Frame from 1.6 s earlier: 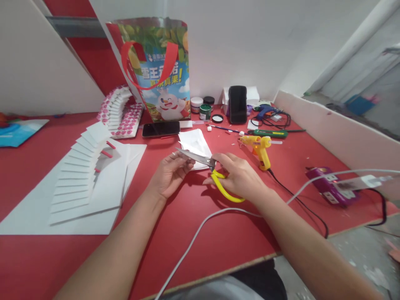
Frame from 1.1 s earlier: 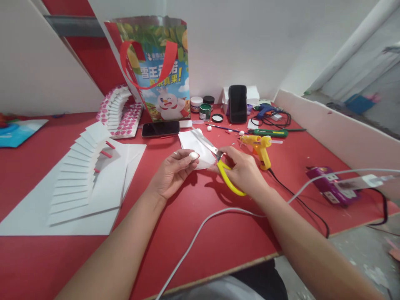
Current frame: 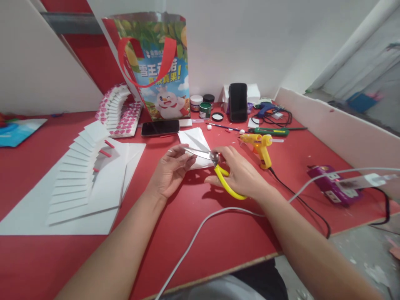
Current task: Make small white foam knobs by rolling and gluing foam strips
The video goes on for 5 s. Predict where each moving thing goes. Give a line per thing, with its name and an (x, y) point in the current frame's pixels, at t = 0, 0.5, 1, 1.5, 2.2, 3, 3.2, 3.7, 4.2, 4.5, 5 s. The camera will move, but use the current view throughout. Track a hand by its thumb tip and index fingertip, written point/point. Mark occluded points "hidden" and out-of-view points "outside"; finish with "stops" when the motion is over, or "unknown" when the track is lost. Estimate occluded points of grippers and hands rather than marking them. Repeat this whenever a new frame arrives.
scissors with yellow and red handles: (216, 161) (214, 163) (214, 164) (217, 162) (226, 152) (229, 154) (232, 160) stops
small white rolled knob: (189, 153) (187, 153) (188, 152) (191, 154) (187, 150) (166, 155) (162, 156) stops
thin white sheet: (196, 143) (196, 143) (196, 143) (196, 143) (196, 143) (196, 143) (196, 143) (196, 147) (198, 147) (195, 148) (210, 145)
left hand: (192, 155)/(185, 148) (194, 158)/(189, 150) (195, 158)/(189, 152) (193, 157)/(188, 151) (186, 151)/(183, 146) (177, 146)/(184, 152) (193, 159)/(201, 158) (199, 168)/(197, 161) (191, 167)/(194, 154) (177, 162)/(179, 146) (186, 150)/(178, 136)
right hand: (204, 178)/(213, 155) (202, 180)/(211, 157) (203, 178)/(212, 159) (207, 170)/(215, 159) (215, 159)/(224, 149) (223, 162)/(233, 162) (215, 150)/(216, 146) (212, 145)/(210, 145) (208, 157)/(204, 152) (199, 167)/(201, 164) (221, 136)/(222, 140)

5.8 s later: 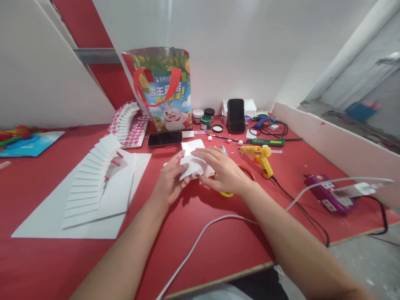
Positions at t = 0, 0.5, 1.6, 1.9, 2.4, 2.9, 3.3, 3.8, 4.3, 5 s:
thin white sheet: (196, 166) (209, 172) (204, 179) (204, 177) (212, 183) (210, 184) (209, 183) (206, 182) (210, 185) (211, 184)
left hand: (191, 164)/(188, 151) (189, 157)/(193, 154) (195, 166)/(195, 165) (192, 166)/(194, 163) (197, 166)/(196, 163) (189, 166)/(192, 165) (190, 166)/(193, 163) (185, 166)/(185, 166) (187, 166)/(191, 167) (194, 171)/(198, 169)
right hand: (198, 175)/(189, 156) (207, 161)/(207, 166) (206, 173)/(203, 168) (204, 160)/(207, 166) (201, 166)/(206, 167) (210, 167)/(204, 166) (204, 168)/(198, 161) (205, 169)/(202, 168) (200, 171)/(203, 172) (212, 178)/(212, 171)

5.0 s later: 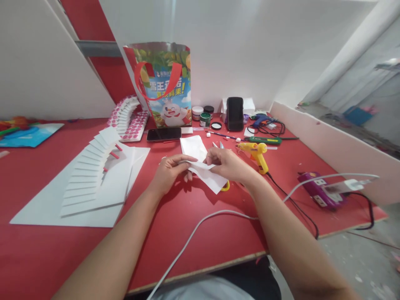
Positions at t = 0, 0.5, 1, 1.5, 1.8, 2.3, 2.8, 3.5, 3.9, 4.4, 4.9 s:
thin white sheet: (208, 176) (214, 182) (212, 172) (212, 173) (211, 172) (202, 167) (198, 166) (200, 164) (198, 163) (211, 175) (210, 175)
left hand: (191, 164)/(195, 162) (195, 168)/(196, 173) (199, 165)/(196, 164) (200, 167)/(198, 168) (198, 164)/(196, 167) (198, 165)/(195, 176) (195, 166)/(193, 176) (197, 164)/(194, 172) (196, 162)/(196, 170) (194, 164)/(192, 168) (193, 166)/(195, 154)

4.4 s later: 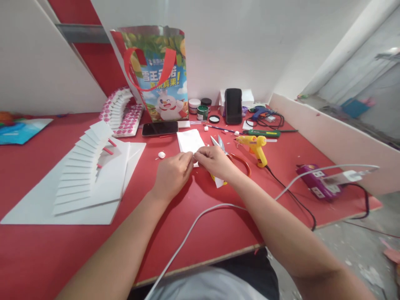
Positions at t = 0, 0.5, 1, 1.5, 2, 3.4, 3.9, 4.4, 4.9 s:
thin white sheet: (209, 169) (209, 169) (206, 167) (207, 169) (207, 164) (195, 156) (193, 153) (198, 156) (198, 155)
left hand: (192, 158)/(190, 163) (192, 160)/(193, 148) (191, 153)/(198, 152) (189, 154)/(192, 156) (192, 154)/(192, 156) (189, 156)/(194, 154) (191, 154)/(193, 153) (189, 152)/(192, 151) (194, 155)/(193, 156)
right hand: (196, 156)/(200, 165) (196, 153)/(199, 165) (192, 152)/(196, 165) (196, 145)/(193, 160) (192, 147)/(199, 154) (193, 153)/(195, 156) (197, 154)/(194, 155) (193, 153)/(198, 149) (197, 157)/(197, 154)

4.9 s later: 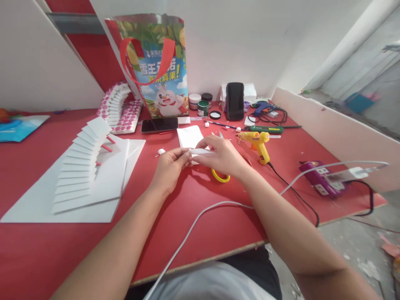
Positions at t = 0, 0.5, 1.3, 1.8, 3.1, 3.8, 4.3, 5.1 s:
thin white sheet: (199, 152) (199, 153) (194, 151) (193, 152) (204, 162) (204, 163) (205, 165) (201, 160)
left hand: (195, 152)/(193, 153) (191, 151)/(191, 154) (192, 150)/(193, 151) (192, 149)/(193, 151) (191, 150)/(196, 145) (188, 148)/(192, 146) (189, 152)/(196, 143) (191, 149)/(195, 149)
right hand: (198, 154)/(198, 151) (200, 151)/(199, 159) (191, 153)/(197, 159) (194, 151)/(197, 158) (191, 147)/(195, 153) (190, 145)/(190, 156) (192, 148)/(198, 165) (195, 144)/(199, 161)

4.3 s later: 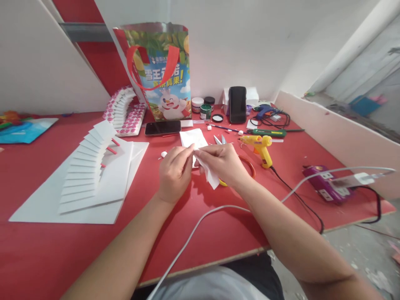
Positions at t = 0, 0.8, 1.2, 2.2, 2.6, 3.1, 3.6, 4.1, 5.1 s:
thin white sheet: (207, 168) (204, 163) (211, 163) (205, 163) (202, 159) (203, 166) (204, 162) (201, 153) (207, 157)
right hand: (195, 151)/(200, 168) (197, 148)/(201, 164) (197, 147)/(199, 155) (199, 151)/(202, 157) (197, 152)/(198, 157) (196, 151)/(200, 160) (200, 153)/(198, 157) (199, 156)/(202, 156) (200, 147)/(200, 158)

